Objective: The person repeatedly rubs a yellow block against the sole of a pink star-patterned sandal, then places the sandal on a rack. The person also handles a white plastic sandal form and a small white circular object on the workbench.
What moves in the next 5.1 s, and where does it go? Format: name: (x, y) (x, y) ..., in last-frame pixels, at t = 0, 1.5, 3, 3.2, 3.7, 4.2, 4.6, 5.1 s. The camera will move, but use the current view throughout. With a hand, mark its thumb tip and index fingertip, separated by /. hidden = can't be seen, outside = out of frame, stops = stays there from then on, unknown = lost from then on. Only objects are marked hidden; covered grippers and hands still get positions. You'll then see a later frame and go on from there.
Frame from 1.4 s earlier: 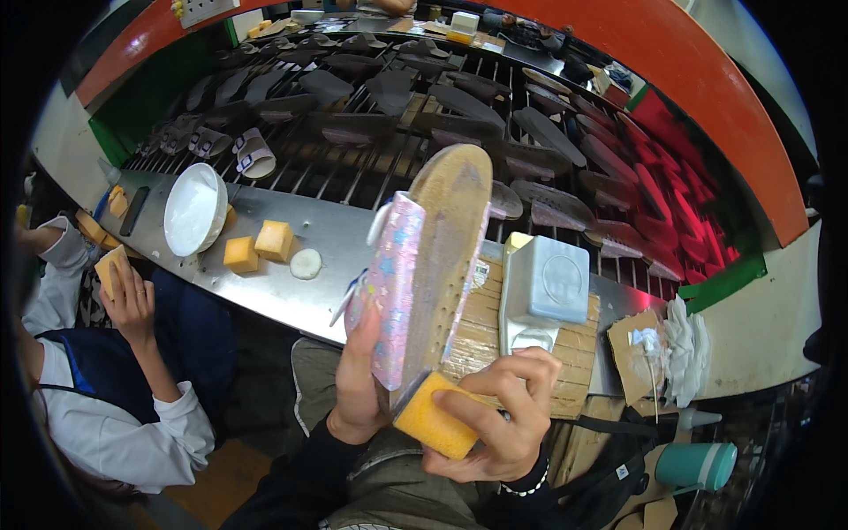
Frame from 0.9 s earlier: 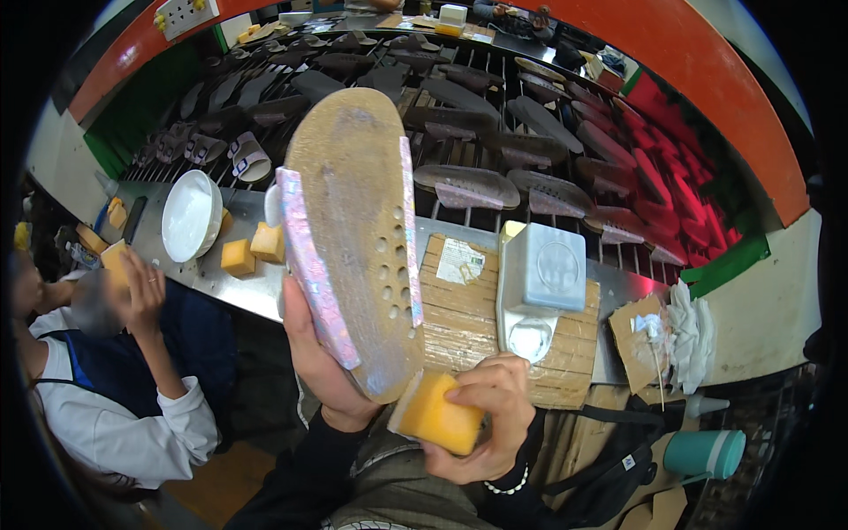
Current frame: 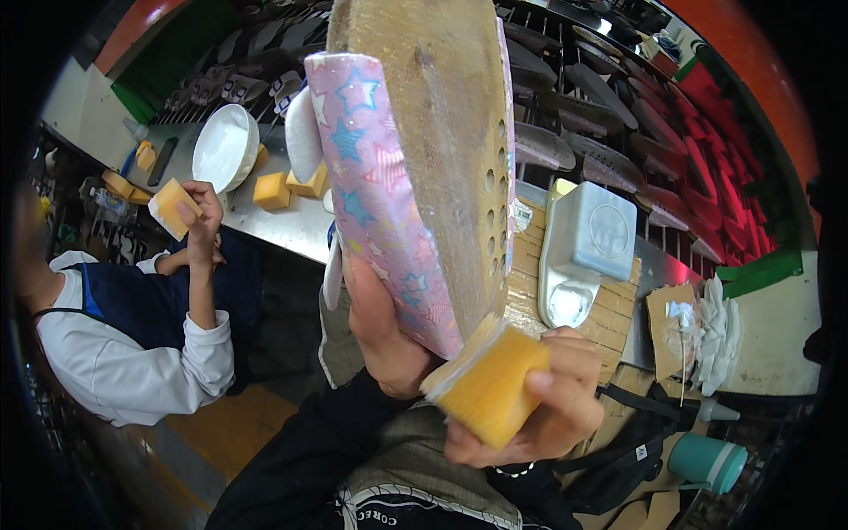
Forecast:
yellow sponge block: (488, 380) (496, 375) (552, 310) (571, 323) (539, 337) (471, 400) (442, 429) (505, 378)
pink star-patterned sandal: (413, 166) (357, 177) (470, 308) (460, 321) (452, 340) (453, 314) (454, 302) (448, 311)
left hand: (291, 278)/(379, 184) (260, 229)/(297, 159) (438, 240)/(430, 280) (449, 260)/(427, 302) (489, 265)/(445, 313) (488, 219)/(468, 273) (476, 189)/(503, 188) (479, 199)/(488, 220)
right hand: (427, 428)/(537, 372) (452, 404)/(537, 358) (504, 369)/(591, 315) (506, 389)/(611, 323) (477, 399)/(589, 331) (436, 437)/(511, 395) (439, 465)/(477, 428) (441, 456)/(541, 374)

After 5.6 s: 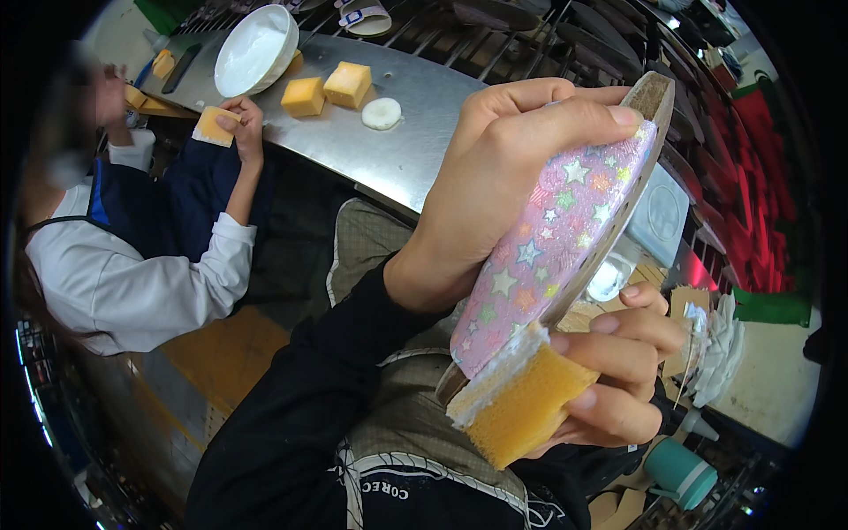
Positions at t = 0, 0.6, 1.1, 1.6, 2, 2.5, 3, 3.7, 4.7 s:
yellow sponge block: (523, 396) (508, 385) (494, 337) (484, 344) (522, 300) (510, 294) (584, 149) (666, 340) (555, 297)
pink star-patterned sandal: (559, 241) (507, 157) (494, 78) (447, 82) (376, 74) (368, 88) (497, 124) (501, 24) (528, 60)
left hand: (624, 117)/(628, 132) (484, 27)/(536, 28) (313, 18)/outside (229, 45)/outside (116, 102)/outside (118, 115)/(163, 48) (383, 63)/(403, 108) (472, 11)/(481, 17) (338, 16)/outside
right hand: (547, 428)/(566, 397) (471, 443)/(525, 340) (430, 390)/(549, 335) (438, 390)/(524, 336) (465, 349)/(587, 296) (467, 333)/(564, 292) (520, 219)/(637, 172) (659, 353)/(686, 339) (545, 326)/(568, 302)

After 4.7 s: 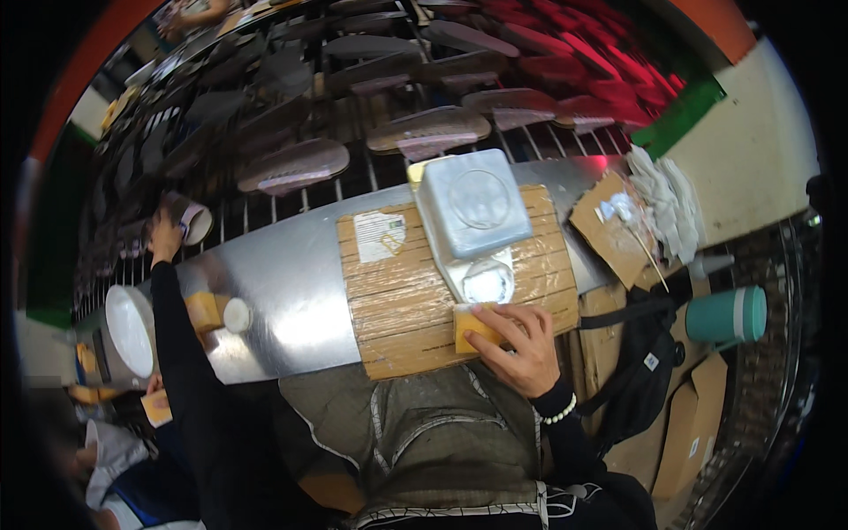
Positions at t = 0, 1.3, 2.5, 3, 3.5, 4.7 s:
yellow sponge block: (477, 329) (507, 298) (447, 391) (438, 416) (406, 483) (386, 464)
pink star-patterned sandal: (188, 219) (308, 297) (392, 371) (403, 384) (389, 375) (263, 333)
left hand: (171, 226)/(163, 193) (345, 311)/(328, 311) (303, 450)/(352, 383) (323, 428)/(381, 366) (337, 416)/(406, 358) (221, 468)/(220, 386)
right hand: (491, 352)/(486, 328) (499, 310)/(520, 285) (438, 457)/(515, 351) (418, 435)/(480, 399) (398, 504)/(426, 477) (372, 519)/(413, 451)

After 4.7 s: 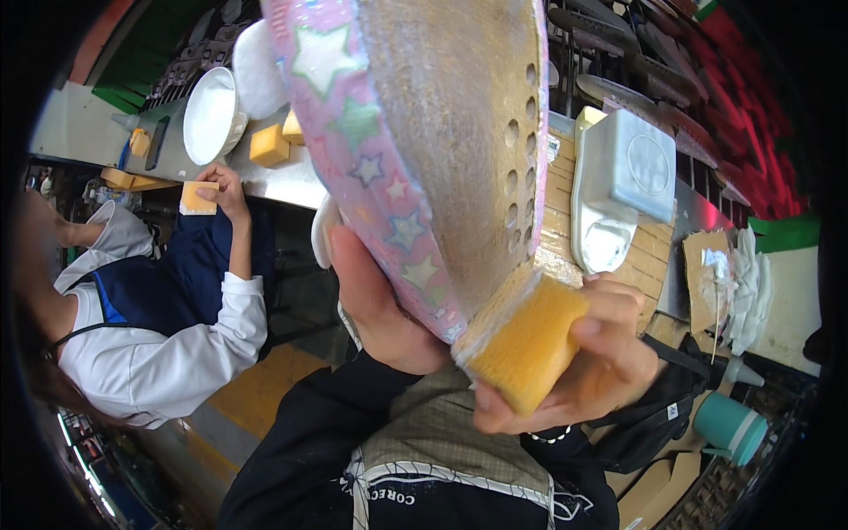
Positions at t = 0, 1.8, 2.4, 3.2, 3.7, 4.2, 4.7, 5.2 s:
yellow sponge block: (522, 338) (486, 336) (615, 269) (593, 268) (616, 314) (537, 380) (555, 330) (464, 392)
pink star-patterned sandal: (417, 146) (370, 140) (408, 156) (503, 259) (502, 296) (495, 297) (463, 281) (448, 251)
left hand: (274, 259)/(366, 150) (242, 211)/(299, 124) (275, 159)/(350, 96) (455, 173)/(442, 221) (503, 236)/(485, 262) (514, 221)/(552, 216) (497, 189)/(491, 223) (466, 116)/(486, 140)
right hand: (443, 408)/(570, 332) (445, 386)/(532, 316) (600, 275)/(632, 264) (541, 373)/(669, 279) (537, 385)/(694, 311) (493, 382)/(620, 370) (483, 373)/(630, 317) (463, 418)/(523, 391)

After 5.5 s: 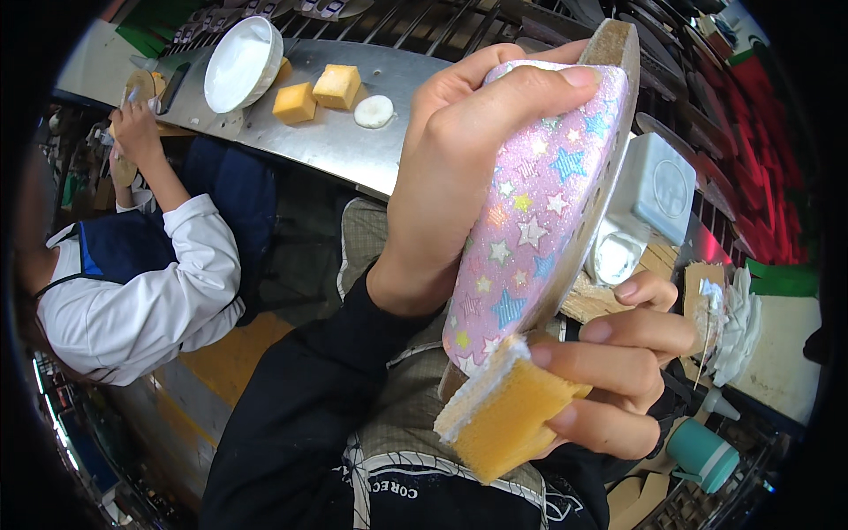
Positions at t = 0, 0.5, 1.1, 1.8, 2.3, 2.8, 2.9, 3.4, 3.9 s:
yellow sponge block: (509, 409) (510, 400) (475, 369) (533, 320) (559, 300) (606, 137) (540, 200) (679, 310) (704, 331)
pink star-patterned sandal: (541, 212) (500, 166) (427, 133) (322, 126) (306, 126) (504, 127) (474, 92) (422, 2) (466, 27)
left hand: (575, 73)/(581, 96) (478, 16)/(506, 38) (296, 37)/(330, 35) (158, 135)/(176, 121) (149, 163)/(168, 150) (388, 64)/(449, 85) (358, 47)/(424, 42) outside (379, 28)/(374, 28)
right hand: (510, 407)/(555, 415) (472, 462)/(527, 357) (428, 444)/(548, 356) (477, 367)/(600, 311) (504, 330)/(594, 283) (552, 204)/(652, 155) (504, 240)/(587, 189) (673, 327)/(701, 309) (708, 346)/(718, 337)

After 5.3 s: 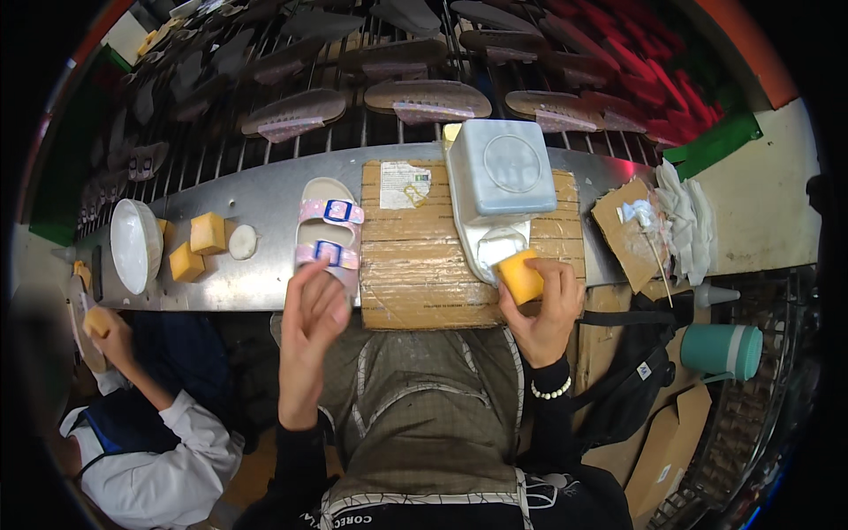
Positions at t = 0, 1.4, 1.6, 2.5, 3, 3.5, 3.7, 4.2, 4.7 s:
yellow sponge block: (519, 276) (454, 355) (469, 305) (378, 415) (346, 471) (453, 317) (448, 352) (451, 333) (389, 395)
pink star-patterned sandal: (327, 236) (389, 295) (397, 305) (424, 284) (419, 259) (425, 301) (425, 305) (423, 309) (419, 293)
left hand: (333, 302)/(318, 258) (256, 365)/(319, 307) (262, 368)/(336, 315) (313, 369)/(392, 319) (312, 331)/(392, 279) (320, 369)/(385, 313) (320, 373)/(383, 316) (316, 377)/(380, 313) (310, 375)/(375, 299)
right hand: (511, 288)/(536, 265) (432, 387)/(519, 290) (440, 382)/(564, 271) (367, 449)/(407, 424) (360, 482)/(376, 465) (411, 415)/(541, 305) (405, 421)/(511, 319) (399, 429)/(516, 310) (367, 433)/(430, 382)

